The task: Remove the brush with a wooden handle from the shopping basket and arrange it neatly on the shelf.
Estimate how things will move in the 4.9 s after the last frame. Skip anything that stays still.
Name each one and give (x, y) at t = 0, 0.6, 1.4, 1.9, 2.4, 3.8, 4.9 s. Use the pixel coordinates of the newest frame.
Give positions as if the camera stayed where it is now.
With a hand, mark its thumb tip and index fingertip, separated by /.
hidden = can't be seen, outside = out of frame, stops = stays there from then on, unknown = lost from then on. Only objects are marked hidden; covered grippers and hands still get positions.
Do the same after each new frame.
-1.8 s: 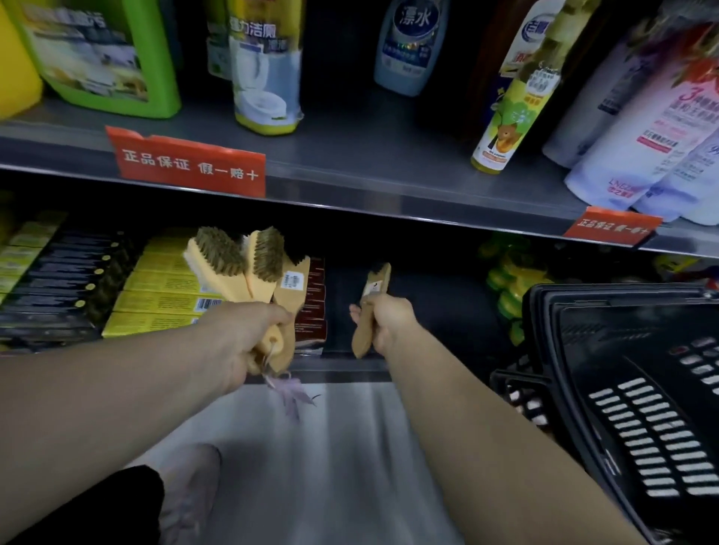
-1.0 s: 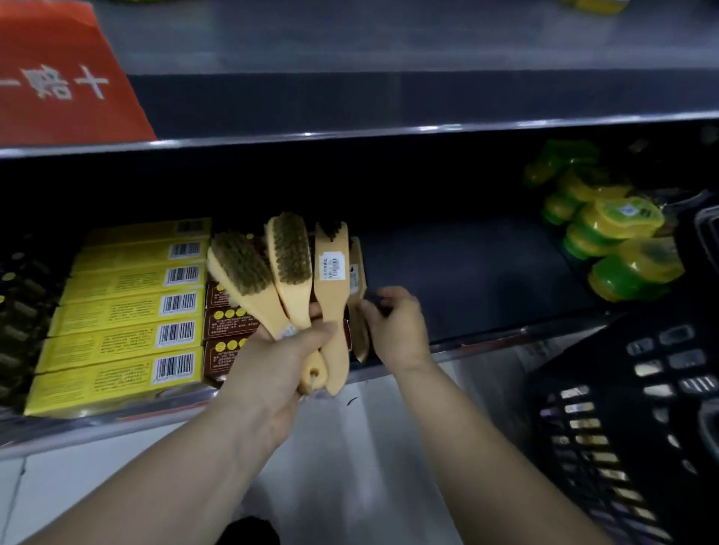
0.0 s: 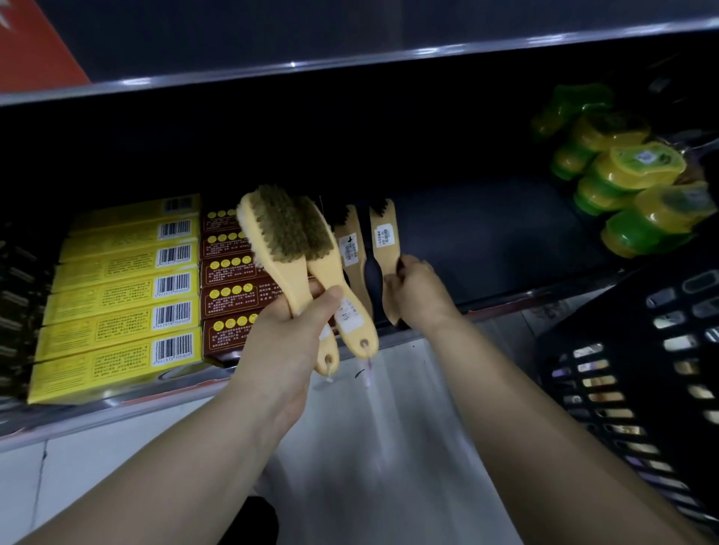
double-sided wooden shoe brush: (334, 279) (433, 237) (416, 247) stops
double-sided wooden shoe brush: (289, 273) (316, 277) (349, 283) (458, 251) (440, 250) hidden hidden
double-sided wooden shoe brush: hidden hidden hidden hidden hidden (656, 360) outside
left hand: (336, 286)/(338, 289) (339, 273)/(359, 292) (366, 302)/(375, 291) (365, 299)/(386, 302) (367, 316)/(396, 315) outside outside
right hand: (389, 272)/(394, 270) (422, 274)/(422, 260) (395, 286)/(382, 289) (446, 287)/(441, 282) (438, 278)/(439, 280) (683, 406)/(664, 380) outside

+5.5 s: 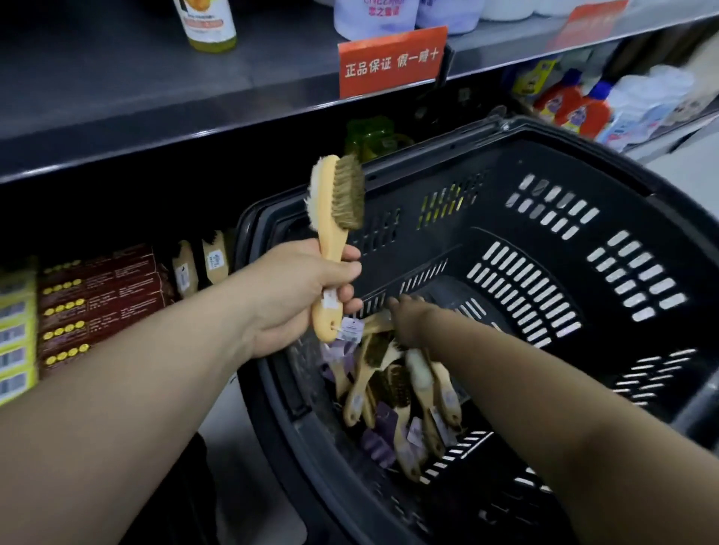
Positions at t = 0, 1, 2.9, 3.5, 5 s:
double-sided wooden shoe brush: (334, 242) (380, 248) (303, 221) (341, 204) (338, 236)
double-sided wooden shoe brush: (382, 320) (467, 289) (351, 236) (395, 218) (375, 234)
double-sided wooden shoe brush: hidden hidden (381, 320) (439, 226) (394, 239)
left hand: (361, 267)/(368, 257) (418, 274)/(419, 267) (360, 277)/(342, 230) (414, 230)/(386, 213) (415, 309)/(375, 246)
right hand: (398, 332)/(392, 303) (525, 230)/(488, 209) (362, 325)/(364, 328) (419, 237)/(394, 224) (383, 252)/(379, 270)

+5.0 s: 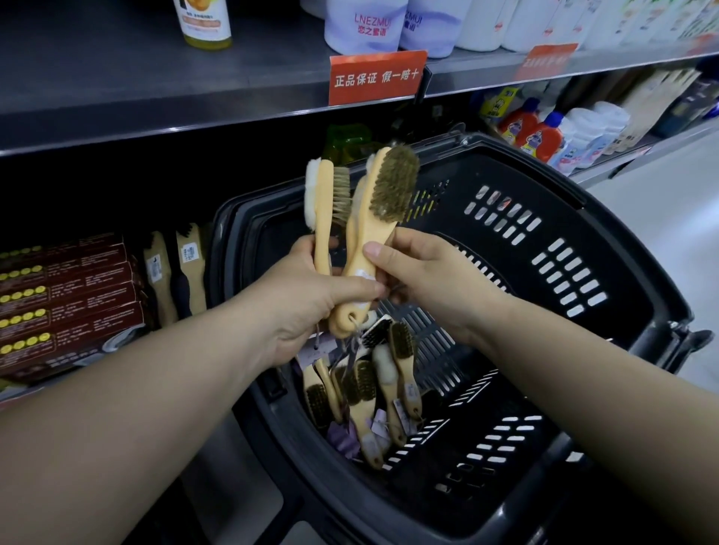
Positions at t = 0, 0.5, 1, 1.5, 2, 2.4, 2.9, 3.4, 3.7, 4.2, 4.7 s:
double-sided wooden shoe brush: (324, 230) (297, 213) (271, 203) (269, 206) (157, 210) (103, 228) (162, 254) (51, 234) (117, 227) (112, 246) (167, 256)
double-sided wooden shoe brush: (357, 230) (331, 216) (306, 202) (303, 216) (204, 212) (149, 220) (203, 244) (96, 242) (116, 246) (143, 253) (189, 259)
double-sided wooden shoe brush: (374, 236) (347, 219) (322, 204) (320, 214) (218, 207) (150, 218) (197, 231) (91, 235) (141, 225) (133, 238) (180, 240)
double-sided wooden shoe brush: (362, 410) (359, 410) (359, 413) (336, 398) (361, 278) (271, 263) (272, 229) (212, 271) (238, 269) (267, 249) (258, 251)
left hand: (391, 298)/(356, 242) (357, 268)/(321, 221) (337, 253)/(307, 223) (331, 259)/(297, 222) (247, 251)/(207, 230) (202, 265)/(176, 246) (252, 265)/(231, 260) (137, 263)/(121, 266) (178, 263)/(172, 254) (175, 265)/(168, 260) (210, 269)/(208, 255)
right hand: (363, 247)/(359, 263) (355, 386)/(362, 386) (332, 383)/(329, 359) (318, 365)/(323, 355) (329, 250)/(318, 246) (271, 262)/(235, 237) (274, 228)/(253, 236) (185, 273)/(179, 265) (230, 287)/(223, 275) (270, 275)/(261, 266) (271, 269)/(267, 264)

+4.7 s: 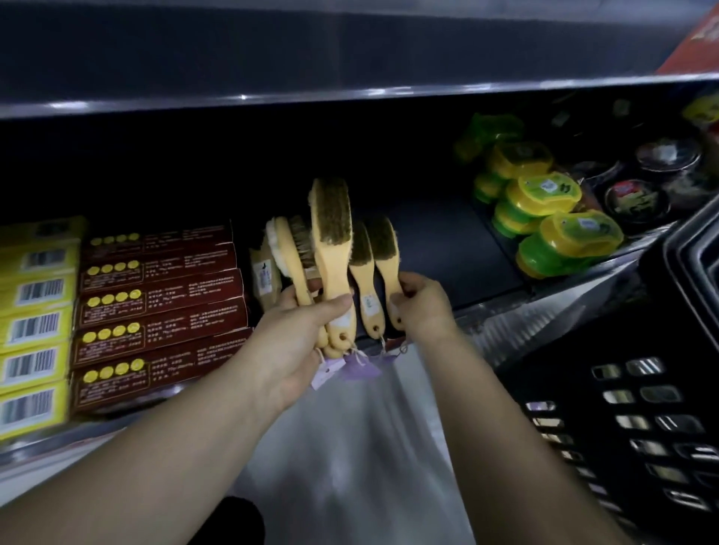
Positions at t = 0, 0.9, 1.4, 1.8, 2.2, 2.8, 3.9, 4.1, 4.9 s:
double-sided wooden shoe brush: (297, 273) (310, 269) (316, 278) (334, 266) (354, 283) (362, 280) (430, 260) (476, 251) (516, 314)
double-sided wooden shoe brush: (324, 281) (350, 278) (356, 287) (374, 274) (457, 260) (438, 259) stops
double-sided wooden shoe brush: (334, 261) (437, 250) (415, 267) stops
left hand: (352, 300)/(345, 277) (356, 309)/(352, 280) (360, 319)/(358, 290) (379, 316)/(376, 282) (359, 284)/(383, 294) (375, 303)/(388, 292) (384, 341)/(385, 296) (374, 334)/(384, 299) (482, 269)/(522, 252)
right hand: (396, 294)/(388, 285) (433, 300)/(435, 295) (420, 306)/(418, 307) (365, 293)/(350, 295) (454, 267)/(454, 267) (442, 281)/(439, 261) (433, 294)/(425, 287) (477, 275)/(472, 273) (500, 230)/(482, 219)

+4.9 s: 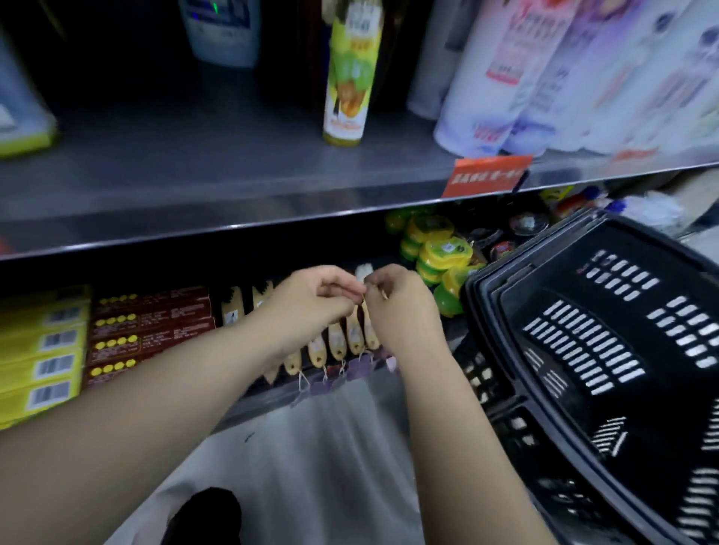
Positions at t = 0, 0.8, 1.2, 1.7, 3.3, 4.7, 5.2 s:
double-sided wooden shoe brush: hidden (648, 470) (557, 447) (535, 422) (592, 325) (578, 294) (575, 302)
double-sided wooden shoe brush: hidden (531, 460) (531, 460) (531, 460) (529, 402) (541, 327) (551, 325)
double-sided wooden shoe brush: hidden hidden hidden hidden (505, 466) hidden (582, 369)
left hand: (355, 304)/(370, 293) (570, 441)/(521, 432) (542, 402)/(523, 401) (534, 383)/(534, 385) (525, 339)/(543, 345) (522, 369)/(539, 344) (542, 333)/(539, 329)
right hand: (372, 282)/(365, 276) (553, 518)/(540, 502) (502, 426)/(508, 407) (505, 426)/(500, 418) (517, 405)/(511, 401) unknown

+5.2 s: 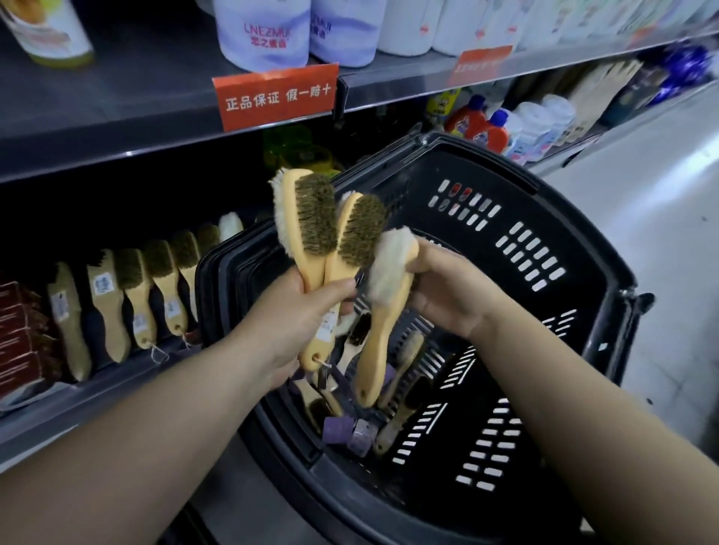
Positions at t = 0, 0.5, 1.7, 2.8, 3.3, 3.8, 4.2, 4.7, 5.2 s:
double-sided wooden shoe brush: (309, 256) (316, 264) (322, 277) outside outside outside outside outside outside
double-sided wooden shoe brush: (343, 273) (352, 259) (351, 297) outside outside outside outside outside outside
double-sided wooden shoe brush: (384, 312) (372, 282) (381, 294) outside outside outside outside outside outside
double-sided wooden shoe brush: (402, 365) (402, 365) (390, 376) outside outside outside outside outside outside
left hand: (354, 278)/(353, 274) (361, 272)/(364, 277) (376, 321)/(365, 299) (4, 346)/(21, 338) outside outside outside outside outside
right hand: (402, 267)/(377, 244) (390, 208)/(383, 210) (381, 386)/(385, 367) (51, 312)/(6, 318) (66, 329)/(45, 316) (47, 324)/(62, 303) (49, 328)/(64, 301) (76, 359)/(76, 318) (68, 363)/(54, 355)

